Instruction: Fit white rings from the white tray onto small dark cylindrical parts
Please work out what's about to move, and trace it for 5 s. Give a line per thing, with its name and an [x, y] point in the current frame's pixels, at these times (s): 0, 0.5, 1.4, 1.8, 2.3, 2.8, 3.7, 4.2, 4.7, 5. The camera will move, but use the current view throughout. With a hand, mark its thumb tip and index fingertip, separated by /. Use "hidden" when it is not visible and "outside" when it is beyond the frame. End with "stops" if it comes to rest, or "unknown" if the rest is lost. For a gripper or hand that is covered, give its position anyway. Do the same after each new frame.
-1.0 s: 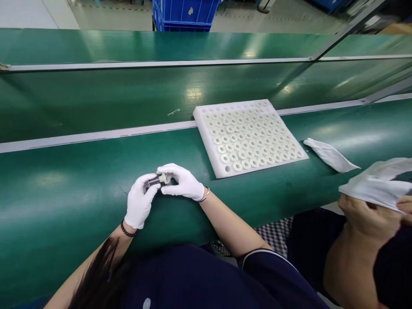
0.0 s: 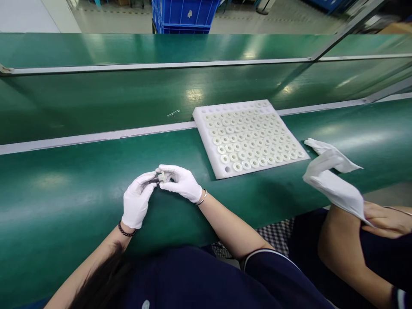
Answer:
left hand: [154, 184]/[153, 176] [155, 183]/[155, 174] [156, 186]/[151, 175] [157, 185]/[153, 175] [149, 178]/[153, 174] [157, 184]/[160, 173] [153, 188]/[156, 182] [157, 187]/[159, 185] [157, 187]/[152, 179] [158, 187]/[150, 175]
right hand: [160, 188]/[157, 168] [160, 188]/[156, 173] [160, 187]/[157, 172] [162, 185]/[160, 177] [155, 193]/[156, 177] [154, 194]/[155, 175] [161, 188]/[158, 172] [168, 186]/[159, 174] [160, 187]/[157, 170] [162, 184]/[157, 172]

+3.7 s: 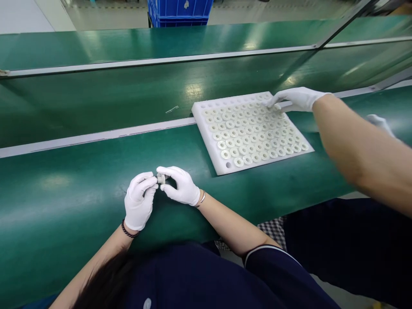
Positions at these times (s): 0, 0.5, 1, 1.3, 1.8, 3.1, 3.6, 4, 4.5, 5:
dark cylindrical part with white ring: [159, 179] [161, 179] [154, 181] [155, 181] [155, 181] [151, 182] [157, 188] [167, 193] hidden hidden
left hand: [153, 186]/[156, 180] [157, 185]/[159, 183] [158, 185]/[152, 177] [158, 185]/[150, 173] [159, 185]/[152, 174] [152, 185]/[146, 173] [153, 180]/[157, 182] [164, 193]/[164, 185] [163, 189]/[166, 192] [160, 191]/[165, 188]
right hand: [161, 186]/[157, 170] [169, 183]/[159, 172] [160, 185]/[157, 169] [162, 182]/[156, 171] [162, 183]/[157, 170] [155, 190]/[152, 174] [154, 194]/[149, 183] [163, 174]/[157, 180] [165, 180]/[162, 182] [162, 184]/[162, 186]

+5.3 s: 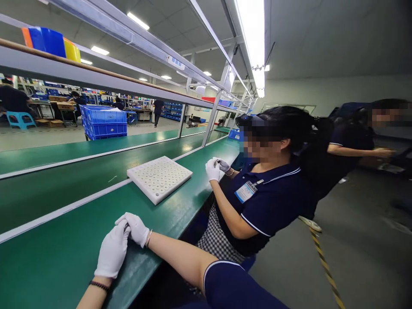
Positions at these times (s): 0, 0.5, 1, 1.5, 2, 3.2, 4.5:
dark cylindrical part with white ring: hidden hidden hidden hidden [135, 217] [155, 194] [154, 192]
left hand: [129, 228]/[129, 222] [119, 231]/[120, 227] [108, 235]/[109, 236] [137, 220]/[138, 226] [126, 221]/[132, 228] [132, 222]/[138, 225] [134, 220]/[140, 224]
right hand: [126, 213]/[116, 224] [120, 220]/[113, 230] [112, 232]/[108, 234] [137, 215]/[129, 219] [139, 207]/[131, 214] [158, 195]/[159, 195] [152, 189]/[157, 186]

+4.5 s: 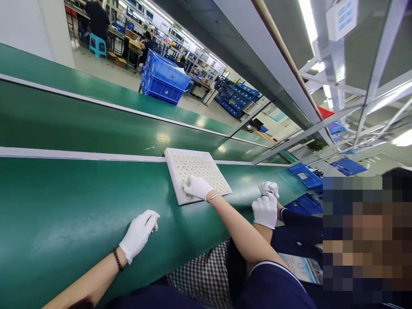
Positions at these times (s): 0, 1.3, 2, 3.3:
dark cylindrical part with white ring: [185, 185] [137, 200] [140, 194] [136, 195]
left hand: [156, 215]/[159, 221] [127, 191]/[135, 197] [137, 198]/[134, 190] [140, 197]/[137, 189]
right hand: [184, 186]/[189, 184] [132, 211]/[133, 192] [147, 194]/[141, 183] [135, 199]/[134, 184]

